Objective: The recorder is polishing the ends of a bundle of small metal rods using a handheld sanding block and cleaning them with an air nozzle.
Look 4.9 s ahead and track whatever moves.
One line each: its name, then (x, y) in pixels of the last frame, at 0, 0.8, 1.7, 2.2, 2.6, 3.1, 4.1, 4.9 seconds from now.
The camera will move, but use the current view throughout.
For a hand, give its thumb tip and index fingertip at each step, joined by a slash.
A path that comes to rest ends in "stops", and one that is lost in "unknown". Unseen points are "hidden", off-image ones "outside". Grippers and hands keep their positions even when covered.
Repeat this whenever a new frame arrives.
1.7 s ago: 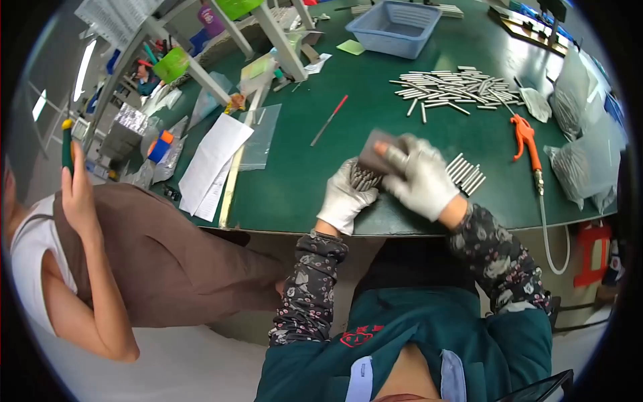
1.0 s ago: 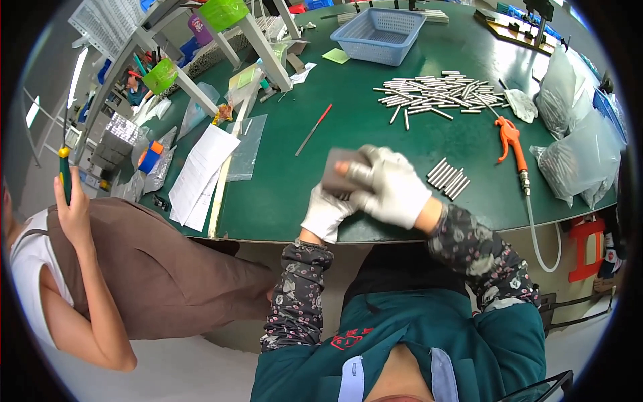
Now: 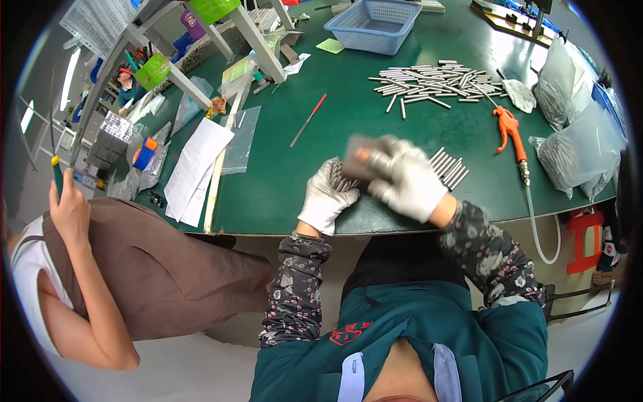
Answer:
bundle of small metal rods: (342, 178) (361, 187) (363, 185) (365, 185) (360, 183) (363, 182) (363, 183) hidden
brown sanding block: (366, 158) (377, 152) (377, 152) (377, 152) (377, 152) (385, 137) (399, 138) (369, 172)
left hand: (359, 194)/(348, 161) (379, 201)/(366, 172) (386, 194)/(345, 142) (386, 191)/(348, 141) (374, 189)/(336, 136) (381, 197)/(341, 139) (376, 190)/(340, 136) (385, 191)/(348, 142)
right hand: (378, 189)/(366, 157) (375, 193)/(377, 180) (377, 191)/(378, 179) (380, 191)/(373, 173) (384, 176)/(377, 160) (384, 158)/(382, 132) (398, 157)/(394, 137) (383, 179)/(374, 158)

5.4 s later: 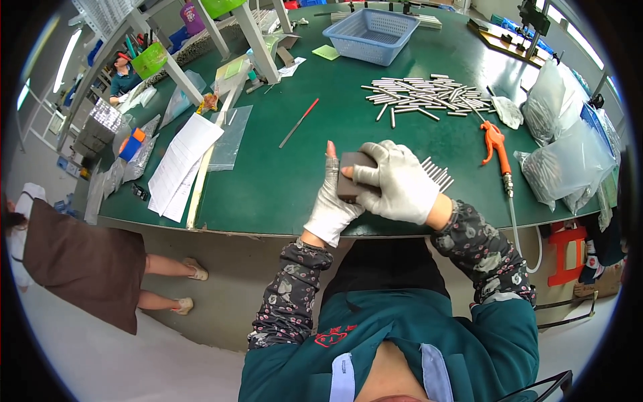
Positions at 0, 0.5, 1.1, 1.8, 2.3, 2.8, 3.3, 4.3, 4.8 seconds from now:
brown sanding block: (359, 175) (358, 167) (360, 152) (360, 152) (363, 150) (379, 142) (361, 183) (373, 155) (373, 155)
left hand: (367, 200)/(327, 143) (369, 198)/(336, 151) (363, 184)/(340, 151) (369, 210)/(334, 147) (359, 203)/(327, 144) (368, 181)/(362, 157) (361, 183)/(336, 151) (368, 209)/(332, 147) (358, 219)/(323, 154)
right hand: (368, 181)/(359, 158) (368, 173)/(359, 149) (359, 181)/(352, 173) (358, 182)/(353, 179) (365, 182)/(360, 148) (382, 163)/(378, 136) (365, 208)/(354, 180) (366, 203)/(354, 177) (348, 210)/(341, 184)

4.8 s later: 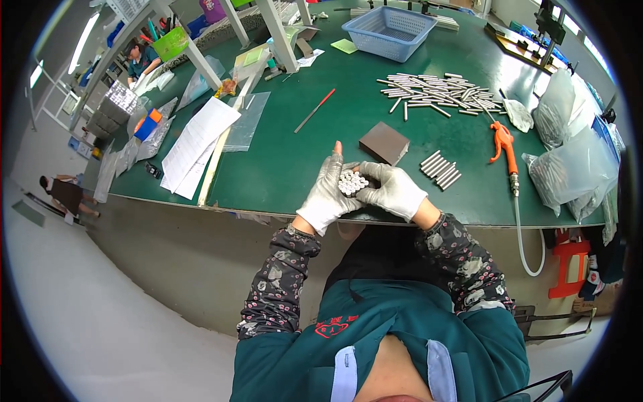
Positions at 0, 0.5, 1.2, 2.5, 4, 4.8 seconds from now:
left hand: (367, 207)/(337, 141) (365, 205)/(340, 142) (368, 199)/(345, 140) (365, 197)/(347, 137) stops
right hand: (358, 196)/(352, 171) (360, 194)/(355, 170) (361, 192)/(358, 168) (363, 165)/(362, 159) (378, 177)/(369, 159) (362, 168)/(360, 162)

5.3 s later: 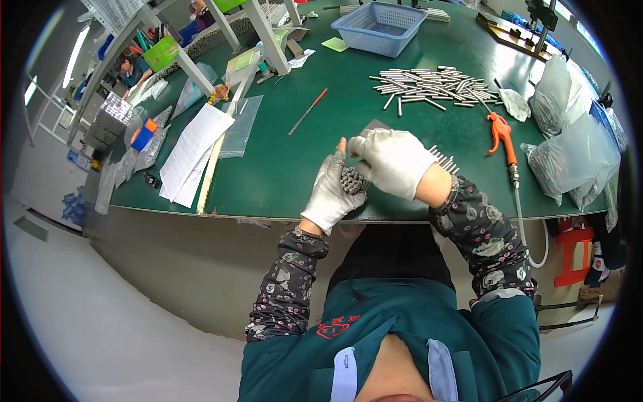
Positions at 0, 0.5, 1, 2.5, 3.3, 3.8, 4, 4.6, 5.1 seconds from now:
bundle of small metal rods: (352, 181) (352, 180) (351, 180) (345, 181) (344, 179) (359, 190) (364, 190) (356, 184) (353, 181)
brown sanding block: (377, 129) (377, 129) (377, 129) (377, 129) (358, 157) (366, 147) (368, 144) (374, 137) (374, 137)
thin red-handled file: (307, 112) (307, 112) (307, 112) (307, 112) (307, 112) (301, 124) (312, 114) (399, 161) (376, 188)
single small metal rod: (356, 169) (448, 184) hidden (448, 180) stops
left hand: (363, 196)/(342, 138) (358, 195)/(339, 139) (359, 197)/(336, 138) (362, 200)/(333, 138) (365, 197)/(329, 136) (368, 207)/(342, 146) (371, 206)/(345, 147) (367, 198)/(358, 164) (365, 196)/(356, 163)
right hand: (362, 164)/(365, 158) (454, 173)/(453, 170) (415, 184)/(414, 167) (360, 189)/(358, 176) (371, 179)/(357, 153) (317, 124)/(312, 120) (310, 128)/(310, 124) (395, 167)/(393, 160) (411, 207)/(380, 182)

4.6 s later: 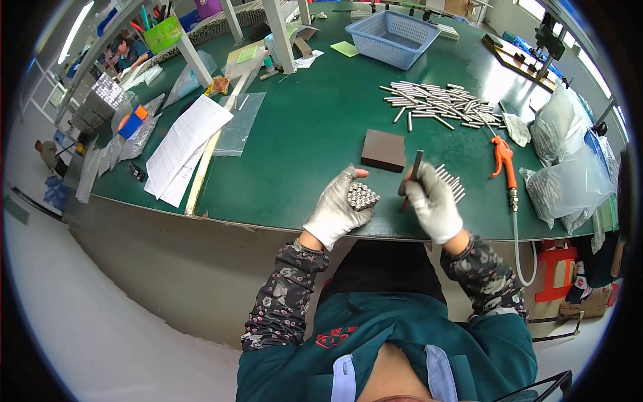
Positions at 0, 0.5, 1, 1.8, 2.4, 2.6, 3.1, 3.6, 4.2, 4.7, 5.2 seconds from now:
thin red-handled file: (413, 178) (387, 204) (376, 215) (374, 208) (392, 192) (395, 185) (395, 180) (406, 172) (414, 167) (401, 183) (409, 178)
left hand: (372, 211)/(366, 176) (370, 209)/(363, 174) (375, 207)/(354, 157) (371, 204)/(335, 149) (369, 209)/(340, 150) (368, 211)/(342, 147) (369, 215)/(345, 148) (369, 217)/(351, 149) (368, 214)/(355, 148) stops
right hand: (407, 183)/(405, 175) (417, 224)/(391, 198) (394, 246)/(378, 214) (394, 240)/(378, 208) (422, 207)/(399, 191) (423, 193)/(401, 181) (425, 182)/(403, 177) (428, 178)/(407, 172) (434, 173)/(413, 168) (427, 179)/(407, 177) (428, 177)/(413, 176)

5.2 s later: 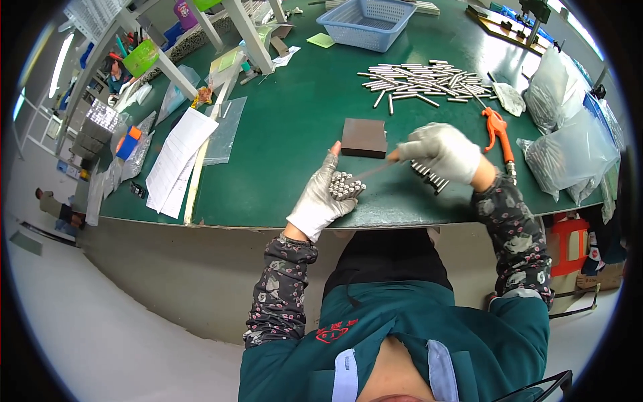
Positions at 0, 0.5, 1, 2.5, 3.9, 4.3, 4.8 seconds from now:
thin red-handled file: (390, 164) (384, 151) (374, 170) (401, 211) (384, 165) (370, 158) (380, 103)
right hand: (412, 160)/(396, 161) (408, 138)/(395, 142) (403, 154)/(386, 159) (418, 228)/(402, 201) (398, 165)/(389, 160) (376, 153)/(378, 147) (391, 109)/(387, 104)

